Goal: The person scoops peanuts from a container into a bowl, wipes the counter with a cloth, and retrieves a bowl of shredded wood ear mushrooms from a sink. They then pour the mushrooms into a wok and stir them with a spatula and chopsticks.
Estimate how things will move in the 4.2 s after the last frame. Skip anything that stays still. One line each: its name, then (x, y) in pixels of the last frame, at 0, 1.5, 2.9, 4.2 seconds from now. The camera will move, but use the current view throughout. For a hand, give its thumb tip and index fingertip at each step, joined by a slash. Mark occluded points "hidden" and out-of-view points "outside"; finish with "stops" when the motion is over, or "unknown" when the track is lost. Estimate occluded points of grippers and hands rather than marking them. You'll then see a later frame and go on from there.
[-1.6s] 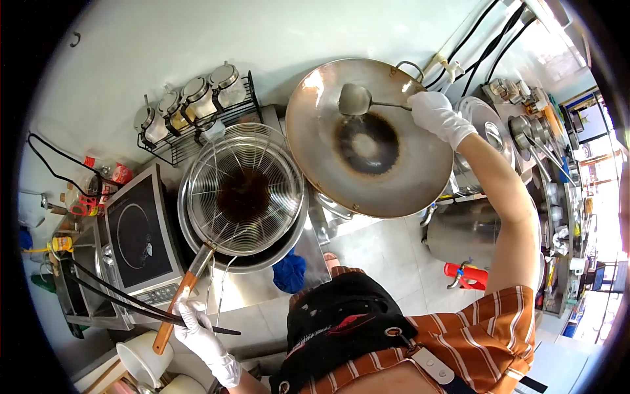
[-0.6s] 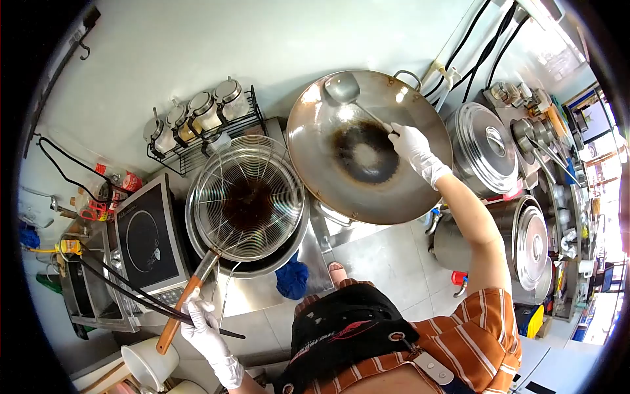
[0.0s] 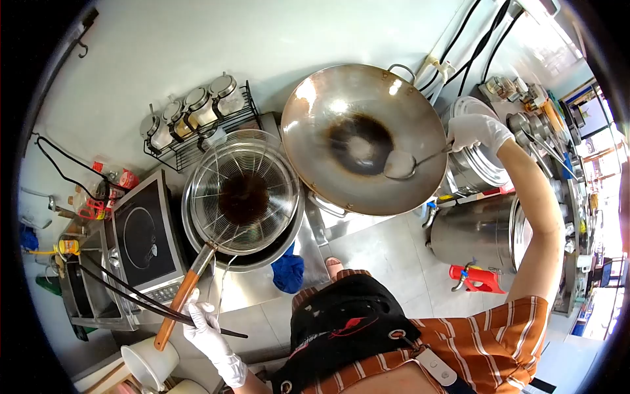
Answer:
metal spatula with dark handle: (425, 160) (216, 168) (429, 174) (277, 79)
pair of long dark chopsticks: (155, 305) (147, 341) (149, 300) (150, 313)
left hand: (189, 303)/(195, 293) (177, 338)/(182, 327) (181, 296)/(186, 285) (184, 309)/(190, 299)
right hand: (456, 146)/(452, 146) (326, 169)/(303, 151) (451, 150)/(455, 149) (359, 104)/(336, 81)

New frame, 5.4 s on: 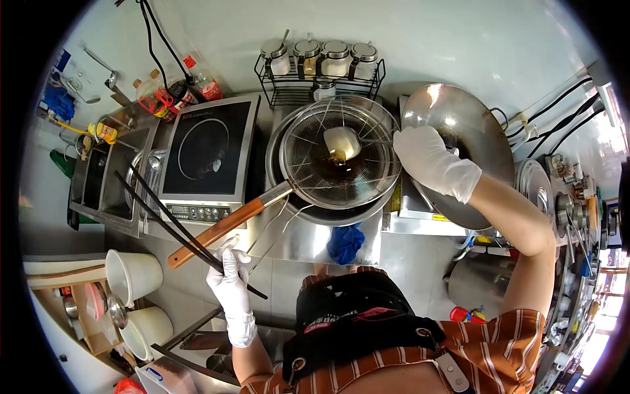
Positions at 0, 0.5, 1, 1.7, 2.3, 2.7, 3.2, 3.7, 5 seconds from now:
metal spatula with dark handle: (372, 140) (385, 123) (394, 92) (478, 170) (472, 172) (472, 150) (479, 141) (460, 142) (453, 125)
pair of long dark chopsticks: (184, 239) (199, 230) (209, 232) (226, 227) (247, 195) (253, 191) (254, 188) (254, 189) (255, 208)
left hand: (226, 249)/(235, 239) (245, 246)/(255, 236) (258, 252)/(266, 241) (271, 242)/(278, 232) (289, 216)/(295, 208) (295, 209)/(299, 202) (294, 207)/(300, 202) (295, 208)/(300, 202) (294, 230)/(298, 224)
right hand: (416, 157)/(415, 155) (453, 157)/(444, 133) (489, 175)/(482, 143) (515, 195)/(507, 192) (502, 182)/(504, 187) (501, 164)/(501, 164) (507, 153)/(507, 153) (481, 165)/(480, 164) (484, 149)/(478, 139)

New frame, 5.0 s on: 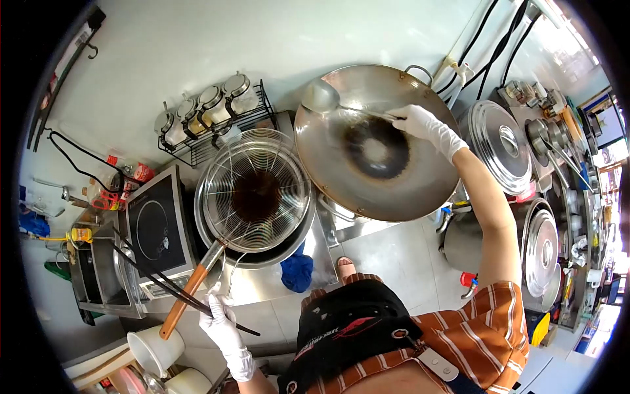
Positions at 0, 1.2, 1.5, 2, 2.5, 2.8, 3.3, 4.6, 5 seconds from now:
metal spatula with dark handle: (359, 110) (296, 183) (393, 131) (400, 153) stops
pair of long dark chopsticks: (175, 290) (160, 301) (188, 280) (239, 253) (256, 242) (255, 236) (139, 231) (154, 232) (154, 232)
left hand: (211, 296)/(216, 287) (187, 305)/(191, 296) (205, 290)/(207, 280) (256, 265)/(257, 255) (280, 247)/(291, 239) (283, 266)/(286, 250) (149, 239)/(150, 241) (238, 278)/(244, 269) (231, 257)/(232, 256)
right hand: (398, 125)/(388, 115) (337, 215)/(341, 205) (432, 182)/(428, 163) (435, 186)/(438, 166) (309, 299)/(305, 270) (296, 293)/(292, 279) (263, 310)/(259, 293) (302, 240)/(300, 238) (304, 236)/(302, 234)

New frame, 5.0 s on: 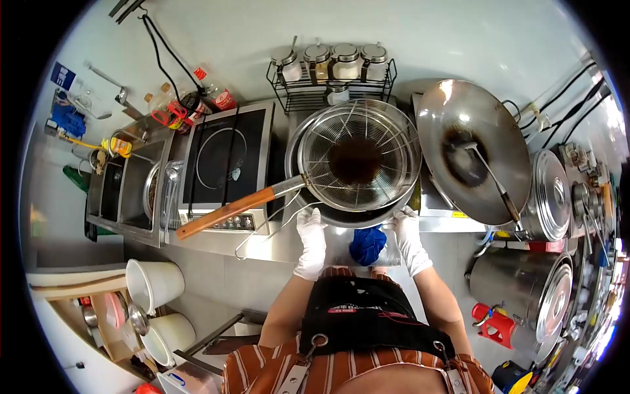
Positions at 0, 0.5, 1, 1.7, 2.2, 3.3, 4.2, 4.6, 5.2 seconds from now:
large steel basin of oil: (351, 167) (355, 165) (358, 165) (354, 168) (353, 168) (346, 206) (348, 251) (376, 311) (435, 320)
wire skimmer with wooden handle: (354, 161) (354, 159) (354, 159) (354, 159) (357, 160) (348, 199) (352, 244) (384, 309) (443, 318)
mesh strainer with wire loop handle: (351, 172) (350, 167) (350, 167) (350, 167) (353, 170) (344, 206) (352, 255) (384, 318) (441, 324)
left hand: (315, 209)/(313, 209) (177, 191)/(170, 187) (184, 187)/(184, 182) (243, 198)/(243, 193) (302, 205)/(299, 201) (290, 242)/(287, 235) (291, 307)/(287, 299) (326, 363)/(317, 357) (397, 357)/(392, 352)
right hand: (395, 210)/(394, 208) (397, 210)/(395, 209) (398, 211)/(395, 210) (396, 212)/(394, 211) (394, 214)/(392, 211) (406, 166)/(403, 169) (411, 197)/(409, 200) (432, 266)/(430, 269) (475, 293)/(474, 294)

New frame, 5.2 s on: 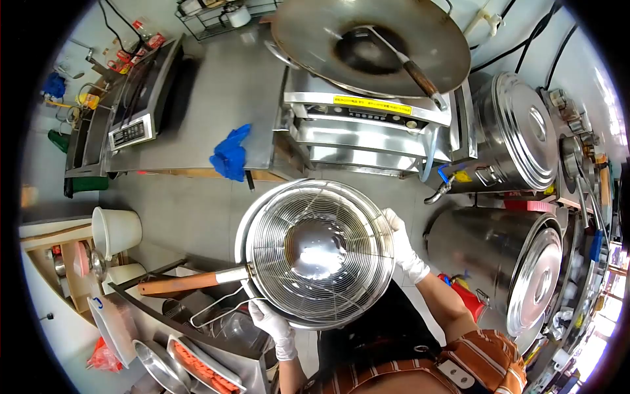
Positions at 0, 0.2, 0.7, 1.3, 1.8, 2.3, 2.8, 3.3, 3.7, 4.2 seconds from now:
large steel basin of oil: (314, 255) (349, 235) (362, 210) (358, 194) (362, 182) (366, 178) (374, 176) (377, 173) (377, 172) (365, 172)
wire skimmer with wooden handle: (318, 250) (345, 237) (359, 214) (358, 194) (363, 181) (366, 176) (308, 179) (306, 179) (310, 177) (313, 176)
mesh strainer with wire loop handle: (313, 259) (341, 245) (356, 222) (356, 200) (361, 186) (365, 181) hidden hidden hidden hidden
left hand: (257, 299)/(257, 291) (293, 280)/(290, 275) (319, 240)/(318, 238) (327, 214)/(325, 212) (336, 192)/(335, 192) (342, 179)/(341, 179) (351, 168)/(348, 166) (357, 159)/(356, 158) (360, 166)/(354, 163) (304, 211)/(303, 212)
right hand: (376, 219)/(374, 221) (392, 218)/(393, 219) (398, 206)/(397, 209) (392, 183)/(389, 183) (400, 167)/(395, 166) (391, 185)/(391, 183) (399, 173)/(400, 169) (404, 164)/(402, 162) (407, 165)/(402, 165) (347, 196)/(348, 200)

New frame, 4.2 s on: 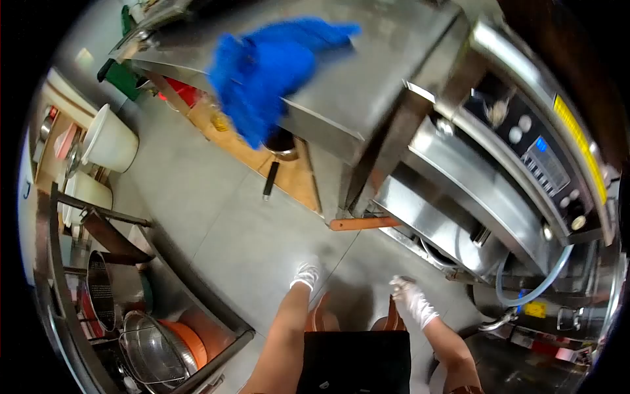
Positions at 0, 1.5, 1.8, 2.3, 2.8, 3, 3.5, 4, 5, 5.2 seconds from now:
blue cloth: (266, 71) outside (268, 28) (260, 2) (271, 6) outside outside outside hidden hidden
steel bowl of shredded wood ear mushrooms: hidden (157, 34) (157, 34) (157, 34) (157, 34) (157, 34) (157, 34) (158, 33) (171, 43) (168, 42)
left hand: (323, 263)/(319, 264) (214, 314)/(222, 321) (197, 291)/(205, 299) unknown
right hand: (396, 277)/(393, 283) outside (249, 11)/outside outside outside outside unknown

